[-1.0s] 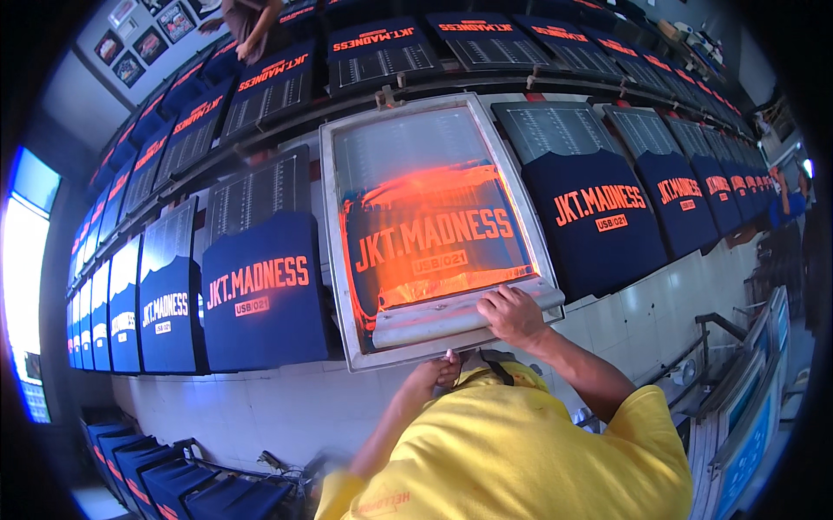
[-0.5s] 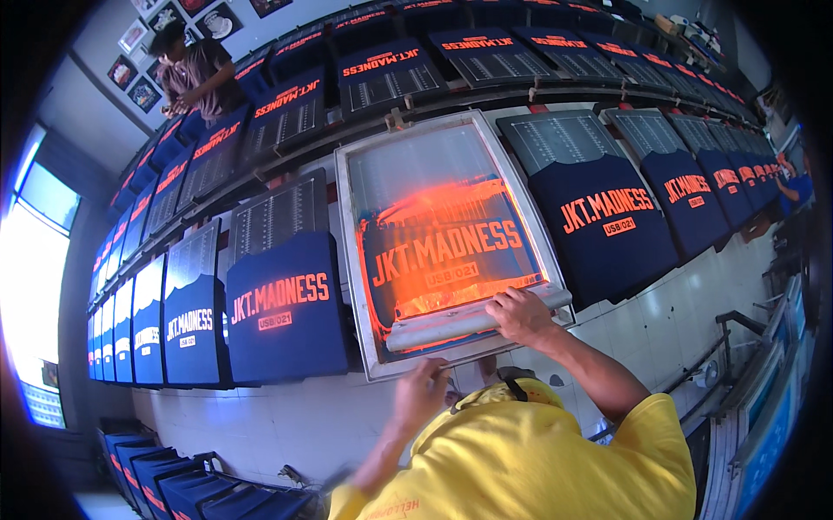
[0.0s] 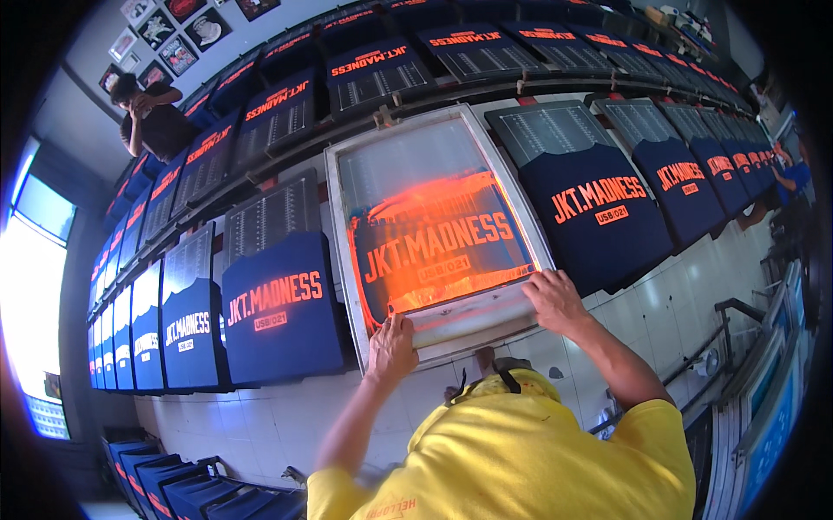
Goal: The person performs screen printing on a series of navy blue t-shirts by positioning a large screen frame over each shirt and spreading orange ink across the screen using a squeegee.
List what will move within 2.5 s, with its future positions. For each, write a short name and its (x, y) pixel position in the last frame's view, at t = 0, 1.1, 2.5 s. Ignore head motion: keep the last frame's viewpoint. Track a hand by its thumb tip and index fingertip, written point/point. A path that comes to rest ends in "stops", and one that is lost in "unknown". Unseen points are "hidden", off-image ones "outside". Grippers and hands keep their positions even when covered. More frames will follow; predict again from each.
long metal-handled squeegee: (469, 316) (474, 333) (467, 323)
left hand: (404, 345)/(406, 328) (358, 345)/(349, 335) (401, 358)/(404, 336)
right hand: (532, 300)/(526, 292) (551, 265)/(552, 256) (543, 316)/(528, 290)

